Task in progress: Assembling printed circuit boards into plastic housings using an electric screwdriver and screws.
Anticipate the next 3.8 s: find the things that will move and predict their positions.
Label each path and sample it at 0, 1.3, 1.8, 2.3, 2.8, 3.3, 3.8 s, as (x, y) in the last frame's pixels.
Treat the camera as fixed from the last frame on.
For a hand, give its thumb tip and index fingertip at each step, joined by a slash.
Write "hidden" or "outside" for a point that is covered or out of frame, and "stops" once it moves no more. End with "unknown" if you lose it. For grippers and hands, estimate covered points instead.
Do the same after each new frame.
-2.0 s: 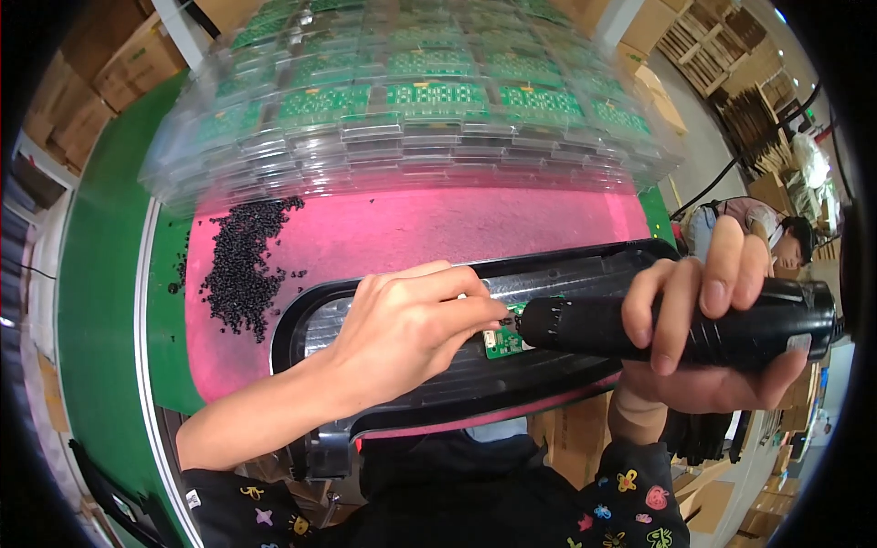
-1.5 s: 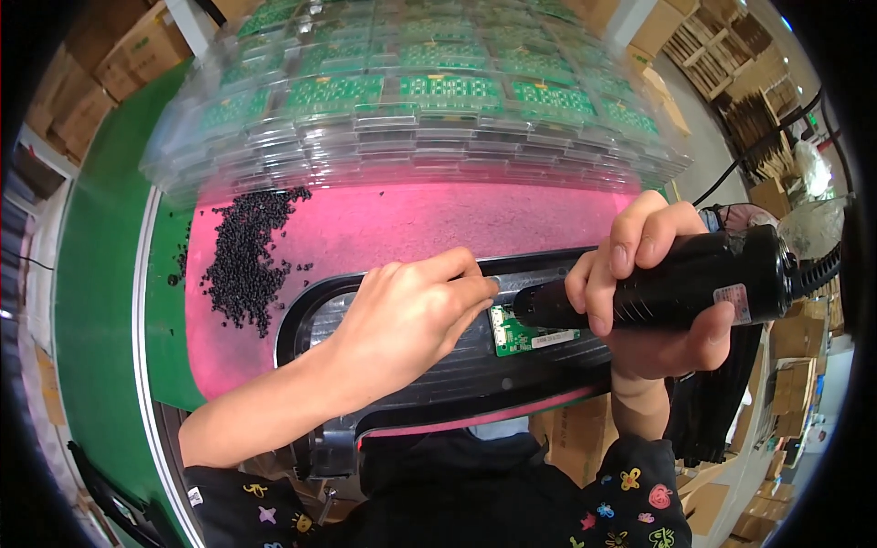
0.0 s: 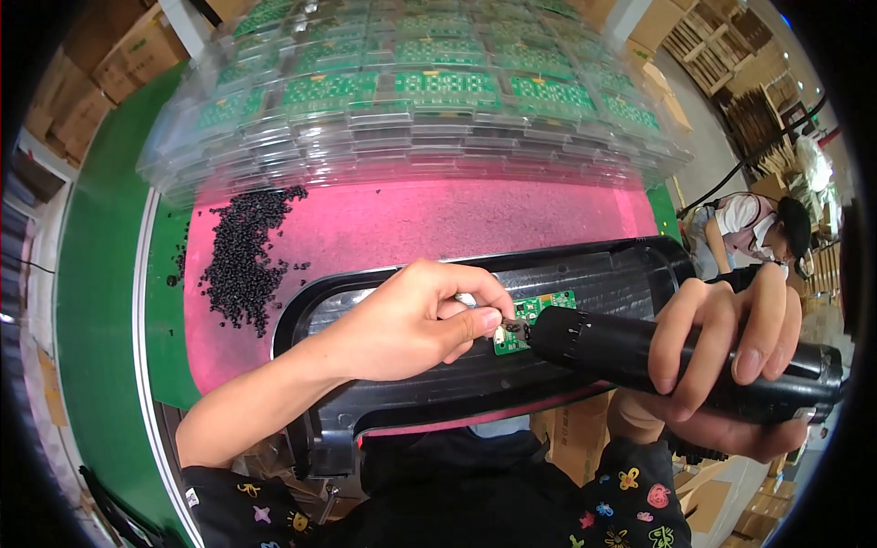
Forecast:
black electric screwdriver: (678, 360) (630, 259) (685, 364) (653, 347) (627, 376) (677, 371) (725, 326)
left hand: (496, 322)/(503, 324) (471, 313)/(473, 297) (489, 332)/(494, 312) (485, 319)/(492, 301) (482, 332)/(496, 305) (494, 345)/(519, 308) (470, 382)/(501, 280)
right hand: (780, 447)/(762, 356) (675, 316)/(564, 225) (791, 435)/(752, 329) (715, 439)/(631, 321) (670, 494)/(593, 356) (779, 451)/(752, 363) (779, 395)/(728, 303)

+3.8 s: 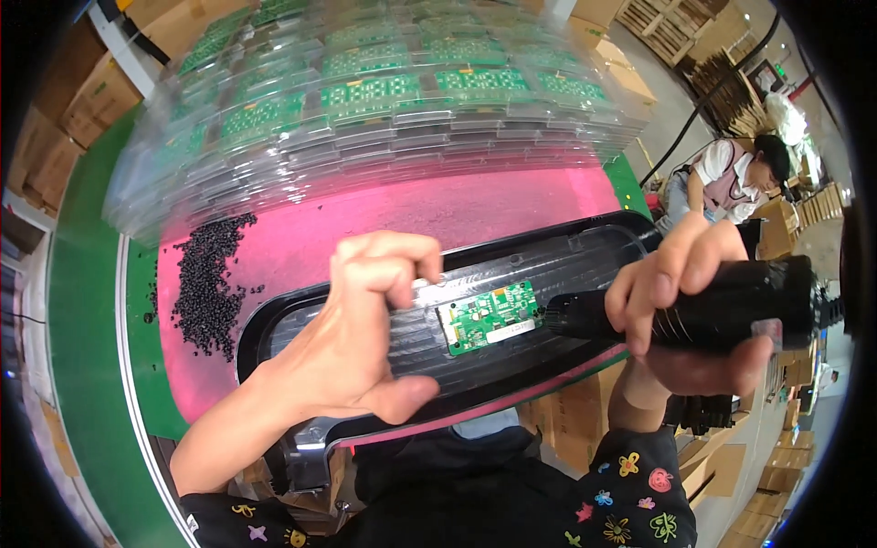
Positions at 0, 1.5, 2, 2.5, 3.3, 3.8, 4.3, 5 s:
black electric screwdriver: (685, 304) (575, 163) stops
black plastic housing: (445, 336) hidden (68, 368) (69, 392) (87, 449) stops
green circuit board: (489, 318) hidden hidden (67, 414) (85, 454) stops
black plastic housing: hidden (766, 267) (767, 249) (765, 245) (471, 347) (458, 338) stops
green circuit board: hidden hidden hidden hidden outside (284, 9) (236, 3) (501, 291)
right hand: (771, 375)/(696, 274) (777, 265)/(798, 264) (734, 319)/(747, 313) (769, 311)/(780, 304) (448, 250)/(457, 221) (292, 23)/outside (237, 7)/outside (556, 313)/(578, 237)

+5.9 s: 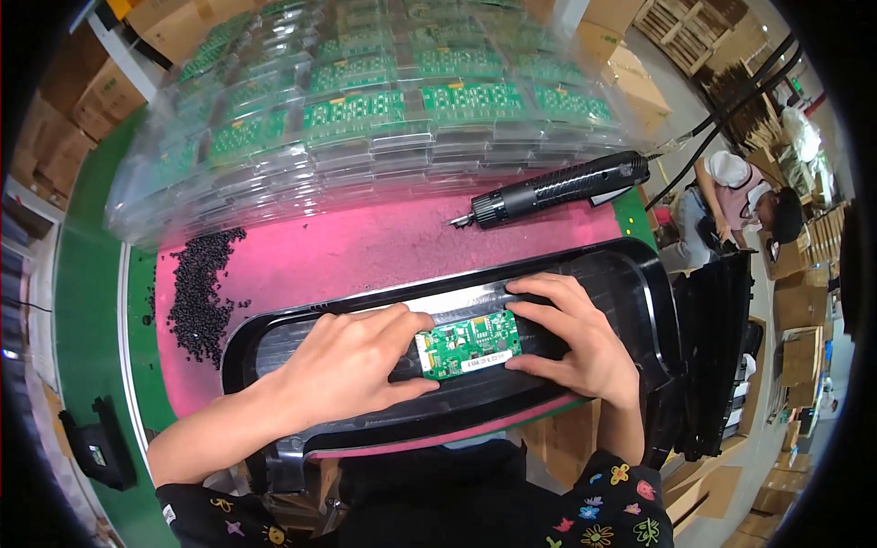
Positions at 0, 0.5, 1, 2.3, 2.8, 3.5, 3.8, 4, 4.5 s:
black electric screwdriver: (558, 189) (558, 189) (558, 189) (674, 399) (635, 405) (652, 295) (643, 289) (646, 281) (635, 375)
left hand: (425, 382)/(427, 327) (436, 361)/(421, 307) (223, 269)/(220, 246) (430, 338)/(433, 324) (426, 351)/(432, 334) (422, 371)/(414, 349) (415, 389)/(413, 363) (412, 389)/(409, 363) (437, 377)/(431, 350)
right hand: (517, 366)/(515, 308) (537, 356)/(540, 303) (644, 197)/(646, 154) unknown

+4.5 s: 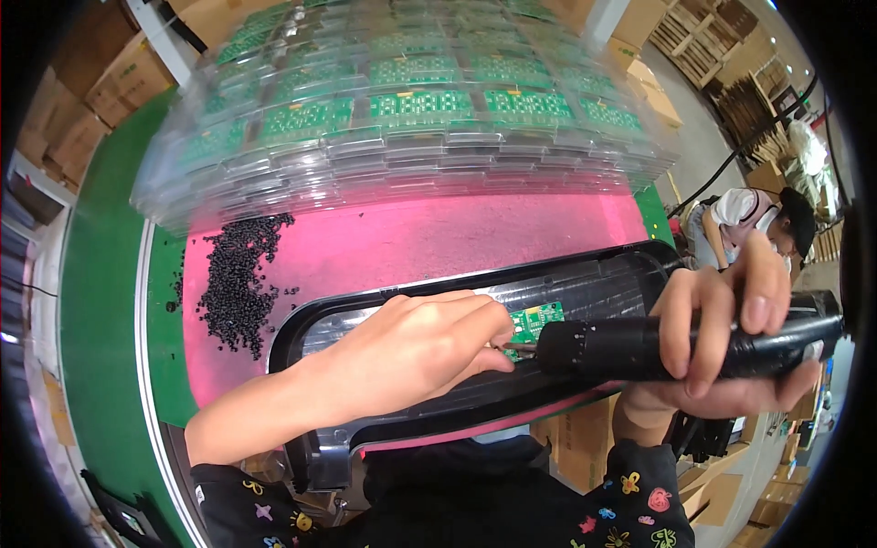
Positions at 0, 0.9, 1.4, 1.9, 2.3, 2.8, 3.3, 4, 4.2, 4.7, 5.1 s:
black electric screwdriver: (681, 347) (665, 341) (642, 301) (628, 274) (663, 319) (671, 359) (666, 365) (628, 376) (628, 374) (681, 381) (692, 316)
left hand: (495, 364)/(491, 338) (482, 337)/(486, 322) (469, 288)/(460, 283) (468, 293)/(460, 278) (474, 326)/(473, 308) (481, 350)/(484, 325) (462, 309)/(468, 302) (476, 305)/(466, 294) (473, 328)/(470, 310) (492, 374)/(501, 336) (433, 319)/(444, 292)
right hand: (803, 380)/(758, 322) (791, 412)/(745, 330) (732, 387)/(636, 285) (641, 376)/(535, 265) (795, 381)/(723, 298) (786, 441)/(755, 347) (763, 446)/(697, 344) (606, 515)/(533, 388) (651, 503)/(569, 375) (779, 470)/(756, 376) (766, 351)/(690, 289)

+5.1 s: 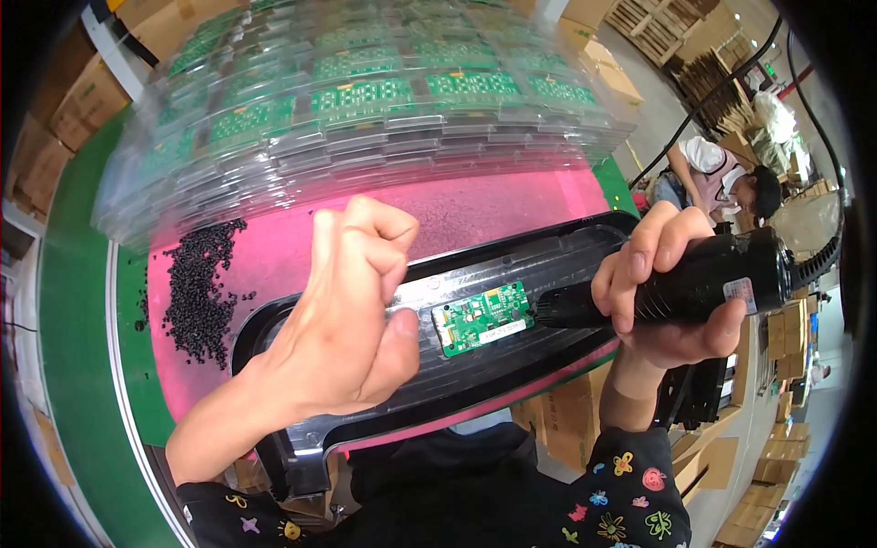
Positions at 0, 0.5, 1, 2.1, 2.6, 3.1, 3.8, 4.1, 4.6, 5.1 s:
black electric screwdriver: (669, 285) (661, 275) (553, 175) stops
black plastic housing: (441, 340) (441, 340) (441, 340) hidden (71, 387) (61, 415) stops
black plastic housing: hidden hidden hidden (727, 314) (726, 291) (668, 246) (452, 334) stops
green circuit board: hidden hidden hidden hidden hidden hidden outside outside outside (500, 204)
left hand: (391, 310)/(394, 280) (407, 293)/(420, 278) (393, 274)/(398, 232) unknown
right hand: (755, 315)/(664, 257) (759, 294)/(646, 238) (654, 204)/(647, 188) (721, 312)/(746, 312) (739, 319)/(743, 323) (732, 339)/(741, 335) (495, 66)/(491, 31) (498, 5)/outside outside (558, 262)/(562, 82)

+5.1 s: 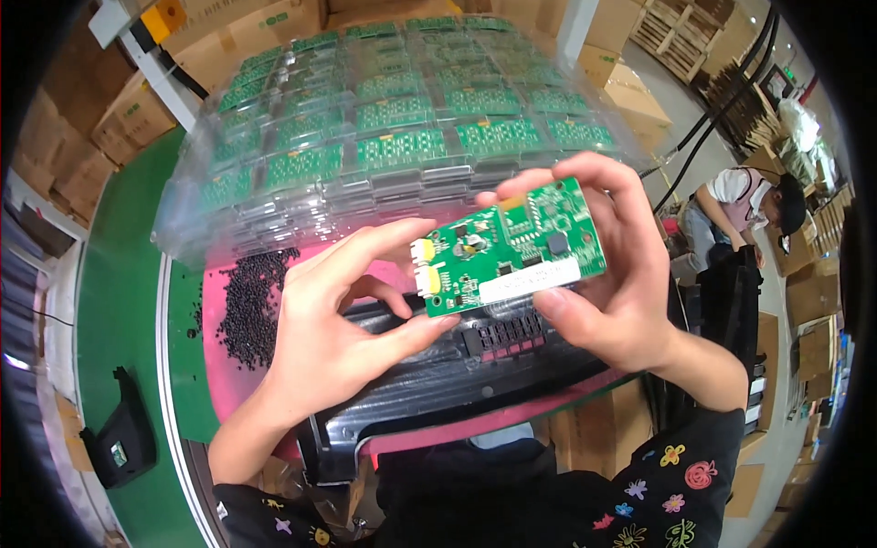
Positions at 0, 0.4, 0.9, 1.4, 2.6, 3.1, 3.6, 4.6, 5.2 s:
black electric screwdriver: (568, 214) (568, 214) (568, 214) (568, 214) (582, 190) (673, 386) (660, 390) (673, 292) (646, 264)
green circuit board: (507, 249) (525, 322) (506, 339) stops
left hand: (446, 323)/(425, 219) (475, 365)/(480, 295) (471, 371)/(466, 324) (472, 371)/(468, 317) (289, 261)/(291, 249) (466, 339)/(472, 324) (475, 351)/(480, 332) (444, 335)/(464, 324) (437, 357)/(473, 334)
right hand: (541, 297)/(550, 152) (568, 356)/(577, 288) (547, 357)/(543, 304) (548, 356)/(544, 296) (615, 165)/(603, 108) (768, 475)/(768, 375) (743, 491)/(747, 394) (709, 334)/(650, 261) (661, 274)/(610, 238)

